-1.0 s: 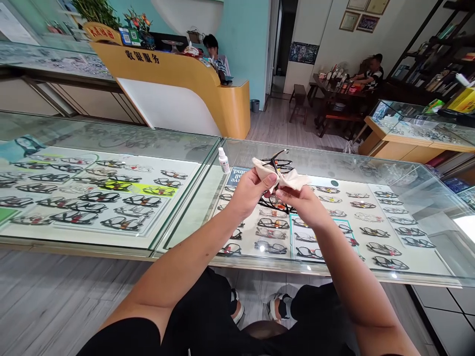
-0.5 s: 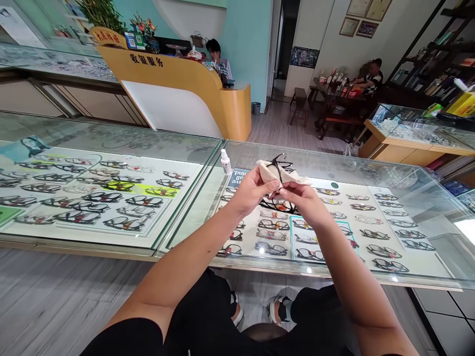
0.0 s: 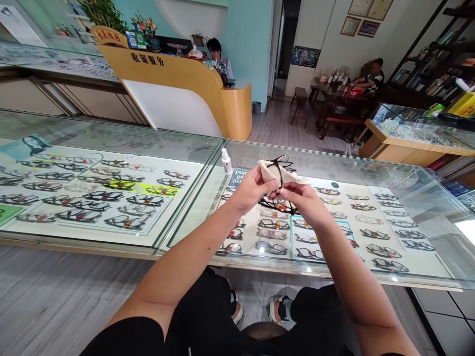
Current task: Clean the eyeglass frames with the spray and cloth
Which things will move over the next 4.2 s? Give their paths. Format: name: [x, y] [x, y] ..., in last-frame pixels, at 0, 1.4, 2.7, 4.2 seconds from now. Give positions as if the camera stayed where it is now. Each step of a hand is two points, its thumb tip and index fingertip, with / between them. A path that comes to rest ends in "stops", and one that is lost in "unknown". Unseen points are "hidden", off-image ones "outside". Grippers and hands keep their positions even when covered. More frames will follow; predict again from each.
black round eyeglass frames: [280, 179] [278, 182] [289, 187] [291, 188]
cream cleaning cloth: [281, 175] [274, 175] [270, 169] [274, 174]
left hand: [282, 181]/[274, 177] [273, 166]/[274, 175] [273, 182]/[276, 158] [270, 180]/[280, 163]
right hand: [279, 190]/[276, 193] [278, 190]/[277, 193] [293, 183]/[290, 191] [292, 181]/[291, 187]

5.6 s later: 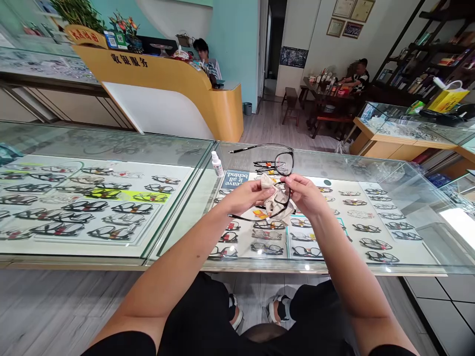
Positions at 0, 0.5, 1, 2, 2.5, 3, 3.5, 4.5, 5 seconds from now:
black round eyeglass frames: [284, 180] [280, 181] [277, 181] [276, 181] [274, 182] [300, 168] [313, 174] [279, 179] [281, 181]
cream cleaning cloth: [269, 193] [273, 193] [277, 199] [275, 201] [275, 201] [268, 193] [261, 186] [267, 197] [269, 201]
left hand: [281, 190]/[276, 194] [277, 188]/[278, 194] [289, 204]/[275, 197] [288, 198]/[274, 195] [286, 199]/[275, 195] unknown
right hand: [285, 178]/[286, 183] [282, 179]/[282, 183] [280, 180]/[279, 182] [278, 181]/[278, 185] [278, 181]/[279, 186] [300, 170]/[299, 174] [319, 170]/[313, 165] [292, 181]/[287, 178] [280, 184]/[281, 188]

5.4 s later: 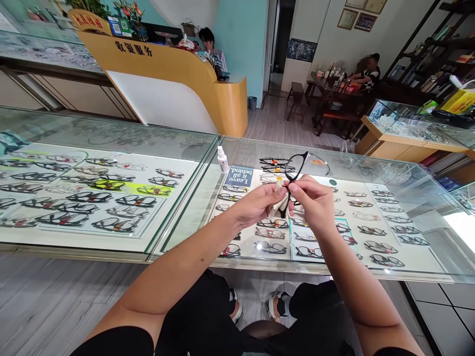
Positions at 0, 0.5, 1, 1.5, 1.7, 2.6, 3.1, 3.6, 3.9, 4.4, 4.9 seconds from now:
black round eyeglass frames: [290, 182] [260, 154] [254, 151] [252, 149] [253, 148] [246, 146] [248, 146] [266, 158] [278, 167] [285, 167] [286, 166]
cream cleaning cloth: [278, 200] [255, 170] [249, 167] [247, 166] [248, 166] [243, 164] [243, 164] [258, 172] [269, 178] [276, 182] [276, 180]
left hand: [290, 189]/[289, 205] [261, 155]/[259, 169] [252, 148]/[254, 164] [251, 148]/[253, 163] [253, 148]/[254, 163] [246, 145]/[247, 160] [247, 146]/[247, 161] unknown
right hand: [289, 187]/[286, 191] [289, 186]/[288, 190] [283, 201]/[281, 202] [284, 188]/[283, 188] [286, 180]/[284, 173] [279, 161]/[278, 163] [279, 160]/[277, 162] [284, 152]/[280, 158] [279, 167]/[272, 172] [288, 167]/[280, 170] [289, 166]/[281, 166]

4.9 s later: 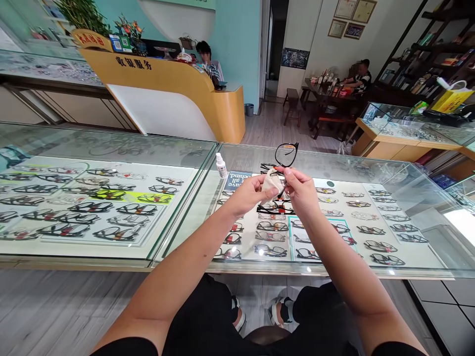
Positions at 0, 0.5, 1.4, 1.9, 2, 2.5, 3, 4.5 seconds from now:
black round eyeglass frames: [282, 169] [277, 172] [291, 165] [312, 162] [311, 164] [300, 170] [298, 169] [281, 180]
cream cleaning cloth: [272, 183] [266, 183] [263, 179] [262, 168] [262, 164] [258, 169] [273, 176] [263, 174]
left hand: [284, 194]/[280, 186] [280, 181]/[278, 182] [274, 177]/[272, 183] [268, 171]/[265, 166] [269, 172]/[265, 163] [268, 181]/[264, 164] [279, 186]/[278, 172] [272, 175]/[268, 174]
right hand: [284, 169]/[277, 170] [276, 175]/[269, 175] [291, 166]/[293, 176] [318, 157]/[314, 163] [316, 158]/[312, 164] [302, 159]/[299, 169] [300, 157]/[300, 169] [287, 178]/[285, 179]

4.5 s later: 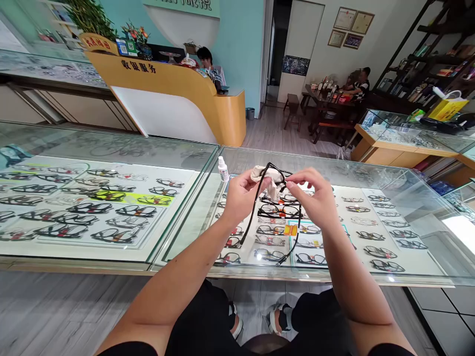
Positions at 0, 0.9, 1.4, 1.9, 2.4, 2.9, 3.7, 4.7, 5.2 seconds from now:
black round eyeglass frames: [283, 185] [275, 194] [277, 188] [275, 192] [274, 193] [276, 193] [290, 177] [277, 181] [278, 179]
cream cleaning cloth: [266, 178] [263, 180] [264, 181] [261, 180] [261, 183] [261, 184] [257, 180] [279, 201] [277, 201]
left hand: [275, 179]/[270, 178] [272, 177]/[265, 177] [269, 175]/[274, 170] [275, 187]/[267, 187] [275, 189]/[268, 188] [271, 187]/[267, 187] [260, 167]/[267, 172] [286, 193]/[279, 193] [283, 186]/[280, 188]
right hand: [290, 183]/[287, 183] [276, 190]/[276, 196] [278, 184]/[277, 191] [275, 191]/[275, 195] [274, 193]/[275, 197] [276, 190]/[278, 195] [294, 175]/[292, 180] [282, 178]/[280, 182] [282, 178]/[280, 182]

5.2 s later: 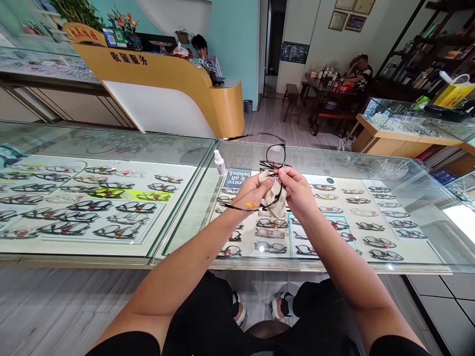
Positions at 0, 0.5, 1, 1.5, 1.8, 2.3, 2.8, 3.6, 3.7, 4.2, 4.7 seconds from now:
black round eyeglass frames: [275, 172] [272, 169] [271, 176] [283, 166] [310, 157] [293, 173] [276, 181] [273, 180] stops
cream cleaning cloth: [274, 194] [270, 197] [266, 203] [260, 194] [255, 173] [267, 172] [268, 176] [262, 176] [261, 177] stops
left hand: [279, 179]/[277, 181] [274, 174]/[272, 182] [276, 186]/[263, 193] [264, 170]/[269, 184] [254, 159]/[256, 161] [266, 170]/[264, 164] [271, 174]/[270, 171] [273, 176]/[267, 176] [276, 181]/[266, 176] [276, 180]/[266, 177] [261, 160]/[260, 173]
right hand: [278, 170]/[277, 174] [279, 170]/[275, 173] [278, 178]/[264, 175] [292, 168]/[281, 167] [309, 163]/[305, 161] [292, 177]/[295, 184] [276, 186]/[281, 192] [269, 191]/[276, 197] [268, 192]/[274, 198] [269, 190]/[276, 195] [268, 184]/[279, 190]

